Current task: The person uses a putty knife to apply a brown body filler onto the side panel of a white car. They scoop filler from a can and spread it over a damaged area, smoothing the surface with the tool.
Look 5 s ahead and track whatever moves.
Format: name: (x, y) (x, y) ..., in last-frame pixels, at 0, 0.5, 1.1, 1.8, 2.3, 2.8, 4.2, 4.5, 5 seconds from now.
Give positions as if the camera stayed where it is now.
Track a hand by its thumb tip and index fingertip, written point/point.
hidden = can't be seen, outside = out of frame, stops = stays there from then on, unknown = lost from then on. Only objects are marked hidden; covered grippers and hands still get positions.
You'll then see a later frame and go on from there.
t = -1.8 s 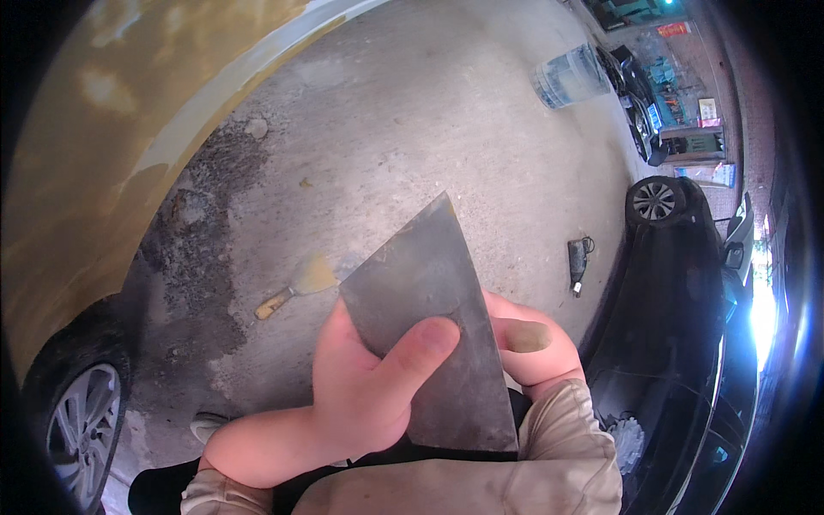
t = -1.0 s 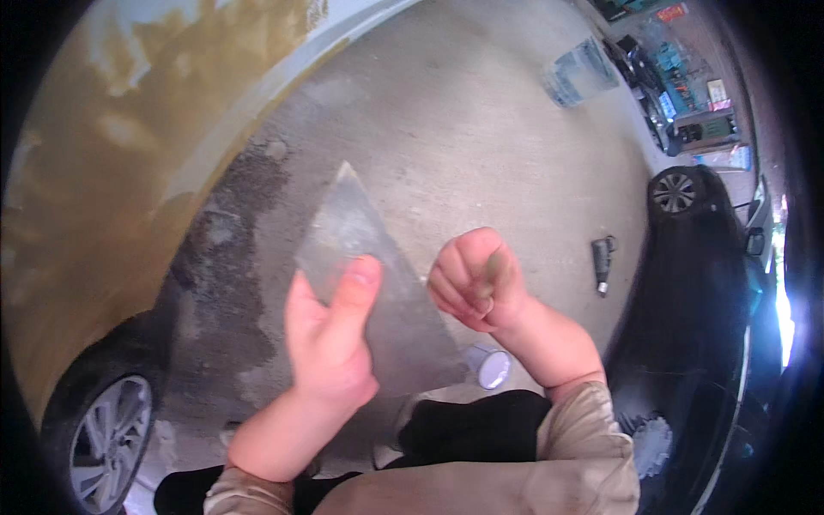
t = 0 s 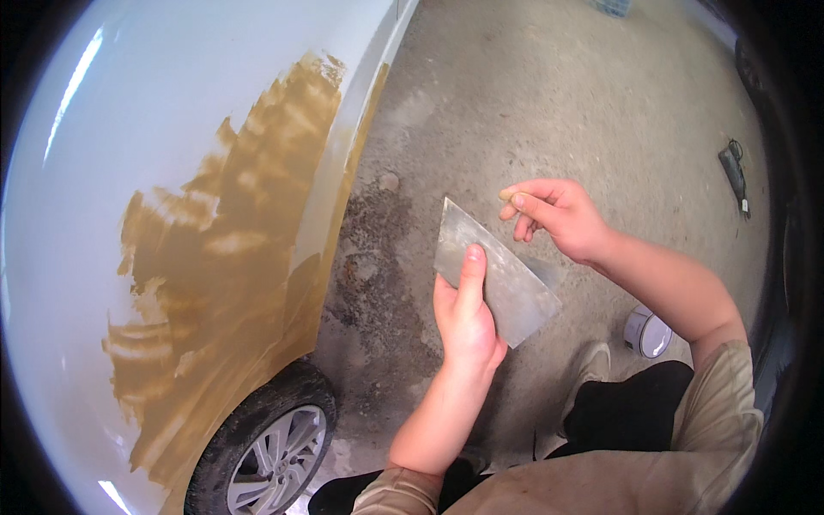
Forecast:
rectangular metal scraper plate: (493, 274) (489, 277) (485, 254) (548, 220) hidden hidden hidden hidden (541, 214)
putty knife with wooden handle: (486, 293) (486, 293) (486, 293) (486, 293) (480, 250) (485, 245) (501, 227) (505, 227) (470, 229)
left hand: (469, 248)/(473, 235) (471, 249)/(476, 233) (454, 236)/(455, 226) (480, 294)/(464, 283) (490, 280)/(489, 280) (490, 272)/(479, 258) (491, 269)/(478, 234) (497, 271)/(483, 235) (505, 252)/(500, 252)
right hand: (518, 200)/(504, 200) (520, 194)/(515, 194) (506, 254)/(497, 249) (535, 192)/(533, 200) (522, 252)/(511, 230) (523, 235)/(513, 220) (551, 236)/(545, 229) (555, 225)/(550, 214) (546, 209)/(542, 206)

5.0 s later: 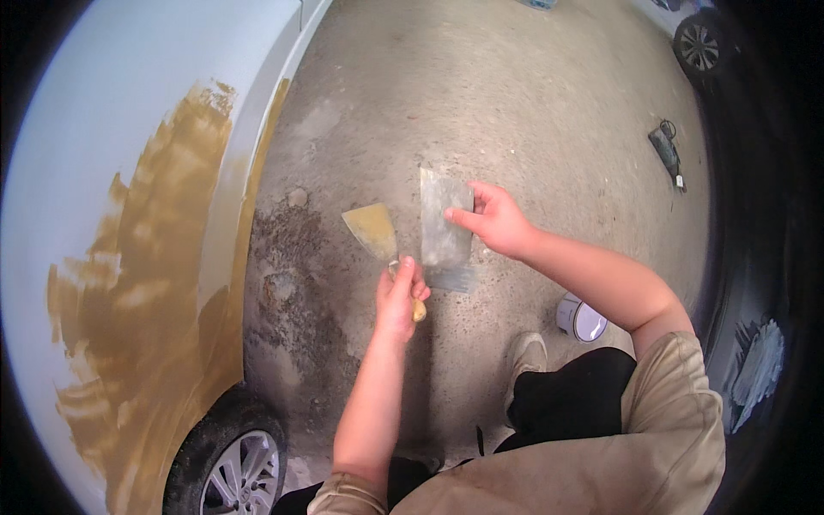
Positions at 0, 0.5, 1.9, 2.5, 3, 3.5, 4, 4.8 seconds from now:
rectangular metal scraper plate: (447, 219) (428, 249) (468, 252) (550, 238) (541, 236) (545, 237) (531, 232) hidden
putty knife with wooden handle: (377, 239) (372, 239) (422, 241) (453, 202) (511, 234) (534, 237) (538, 234) (547, 228)
can of body filler: (581, 317) (581, 317) (581, 317) (581, 317) (510, 235) stops
round metal can lid: (590, 321) (590, 321) (590, 321) (590, 321) (512, 230) stops
left hand: (413, 261)/(410, 260) (413, 270)/(409, 268) (451, 272)/(450, 279) (485, 239)/(469, 239) (509, 263)/(497, 244) (517, 266)/(505, 240) (524, 260)/(506, 235) (531, 257)/(506, 227)
right hand: (451, 213)/(448, 210) (560, 255)/(570, 209) (484, 263)/(476, 240) (558, 225)/(557, 228) (552, 224)/(559, 225) (553, 218)/(556, 226) (534, 220)/(537, 219) (553, 224)/(546, 226)

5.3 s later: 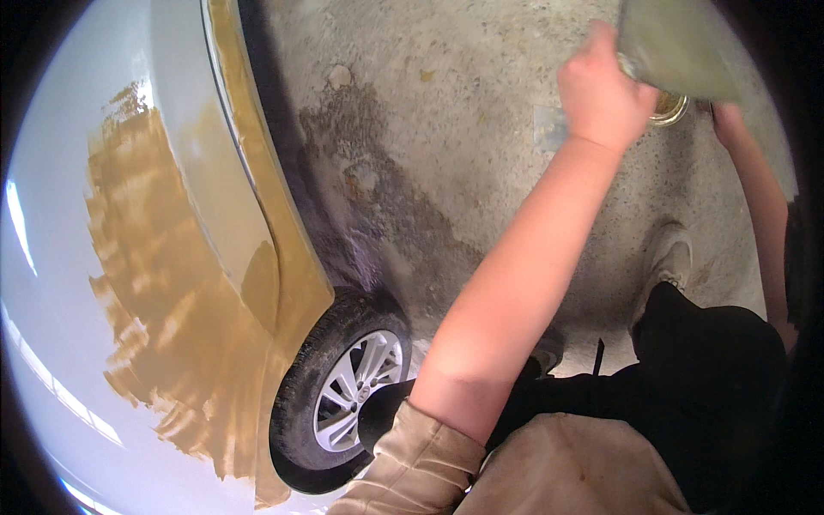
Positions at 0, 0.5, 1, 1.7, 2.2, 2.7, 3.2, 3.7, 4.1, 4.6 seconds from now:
rectangular metal scraper plate: hidden (721, 85) (719, 95) (649, 231) (680, 93) (660, 73) (668, 77) (652, 77) (656, 64) (673, 62)
putty knife with wooden handle: (669, 51) (553, 90) (458, 137) (504, 170) (530, 137) (535, 139) (523, 134) (536, 132) (538, 127) (529, 128)
round metal can lid: (589, 100) (533, 127) (533, 143) stops
left hand: (645, 73)/(611, 46) (493, 118)/(482, 128) (483, 140)/(507, 145) (559, 171)/(586, 192) (536, 170)/(557, 157) (539, 172)/(562, 154) (530, 167)/(554, 153) (542, 170)/(563, 152) (546, 167)/(568, 149) (539, 163)/(562, 152)
right hand: (706, 58)/(700, 74) (718, 49)/(711, 67) (705, 58)/(698, 77) (626, 173)/(628, 171) (695, 96)/(688, 79) (671, 69)/(671, 55) (694, 100)/(685, 76) (678, 82)/(665, 70) (679, 70)/(678, 61) (686, 63)/(697, 61)

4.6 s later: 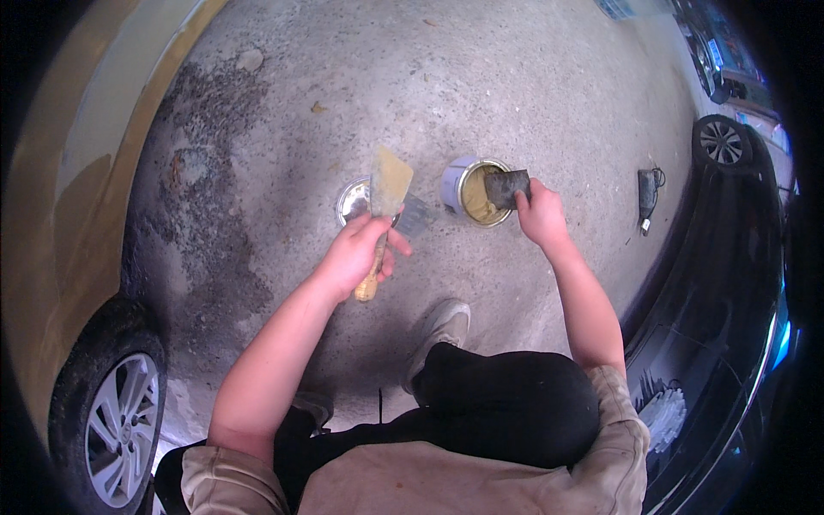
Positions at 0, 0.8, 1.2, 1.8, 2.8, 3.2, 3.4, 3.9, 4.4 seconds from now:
rectangular metal scraper plate: (507, 189) (525, 195) (565, 209) (526, 222) (526, 248) (508, 240) (488, 224) (521, 286) (478, 259)
putty knife with wooden handle: (388, 189) (403, 194) (436, 191) (458, 218) (454, 252) (439, 248) (433, 255) (474, 297) (464, 308)
left hand: (386, 217)/(400, 218) (393, 217)/(402, 230) (413, 212)/(424, 240) (421, 244)/(406, 274) (416, 272)/(404, 306) (408, 271)/(397, 298) (408, 276)/(406, 298) (437, 310)/(444, 331) (424, 325)/(439, 331)
right hand: (519, 193)/(528, 194) (541, 206)/(544, 200) (578, 230)/(599, 229) (544, 236)/(550, 236) (525, 263)/(536, 234) (529, 262)/(521, 236) (519, 253)/(497, 231) (518, 237)/(472, 268) (493, 238)/(473, 249)

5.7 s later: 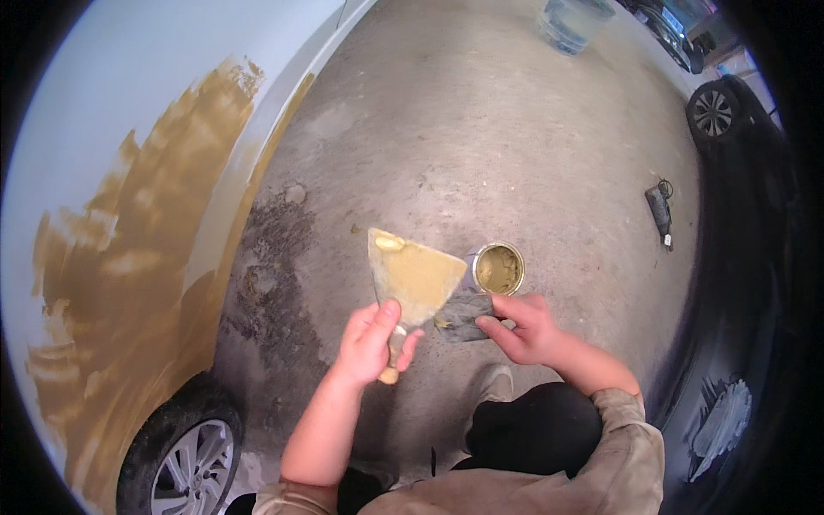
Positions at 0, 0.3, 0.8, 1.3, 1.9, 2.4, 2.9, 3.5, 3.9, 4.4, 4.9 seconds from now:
rectangular metal scraper plate: (469, 317) (519, 260) (490, 302) (510, 278) (523, 322) (530, 325) (528, 247) (476, 291) (435, 281) (403, 323) (404, 311)
putty knife with wooden handle: (411, 283) (446, 311) (443, 308) (485, 335) (474, 326) (471, 328) (452, 311) (394, 269) (349, 261) (344, 282) (340, 272)
round metal can lid: (408, 300) (408, 300) (408, 300) (408, 300) (408, 300) (408, 300) (408, 300) (408, 300) (408, 300) (398, 288) (436, 281)
left hand: (396, 308)/(422, 327) (422, 323)/(431, 349) (426, 320)/(430, 345) (456, 340)/(474, 359) (435, 330)/(452, 347) (436, 336)/(448, 358) (428, 325)/(440, 346) (366, 285)/(400, 310) (400, 313)/(376, 280) (371, 346)/(359, 310) (372, 338)/(358, 298)
right hand: (493, 312)/(488, 294) (520, 289)/(535, 250) (514, 320)/(486, 295) (504, 256)/(482, 272) (496, 310)/(497, 334) (482, 314)/(491, 337) (534, 267)/(537, 228) (487, 316)/(483, 289) (437, 299)/(437, 277) (395, 326)/(388, 286) (421, 311)/(421, 273)

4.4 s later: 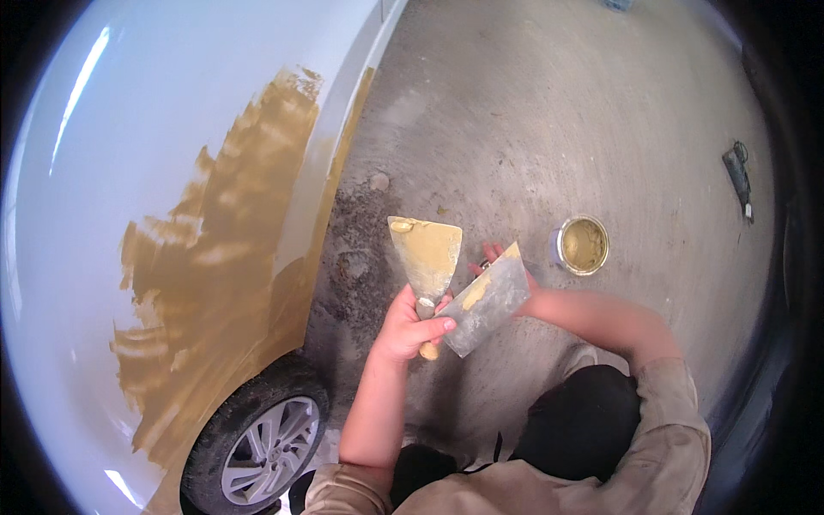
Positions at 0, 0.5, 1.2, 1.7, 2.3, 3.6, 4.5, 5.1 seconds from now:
rectangular metal scraper plate: (484, 300) (485, 288) (489, 279) (503, 283) (525, 295) (498, 221) (560, 172) (497, 235)
putty knife with wooden handle: (426, 261) (422, 252) (428, 238) (446, 240) (480, 241) (484, 250) (463, 252) (475, 265)
can of body filler: (579, 246) (579, 246) (579, 246) (579, 246) (662, 265) hidden (597, 321) (597, 321)
round metal can lid: (485, 267) (525, 257) (583, 242) (582, 244) (669, 258) hidden (611, 324) (611, 324)
left hand: (452, 323)/(441, 288) (453, 315)/(441, 276) (455, 297)/(445, 273) (469, 304)/(460, 263) (496, 314)/(493, 270) (459, 282)/(461, 238) (461, 282)/(461, 249) (455, 290)/(474, 305)
right hand: (483, 306)/(476, 266) (507, 289)/(506, 251) (564, 272)/(586, 234) (568, 274)/(562, 216) (652, 256)/(683, 233) (508, 241)/(495, 217) (572, 193)/(548, 148) (528, 255)/(482, 231)

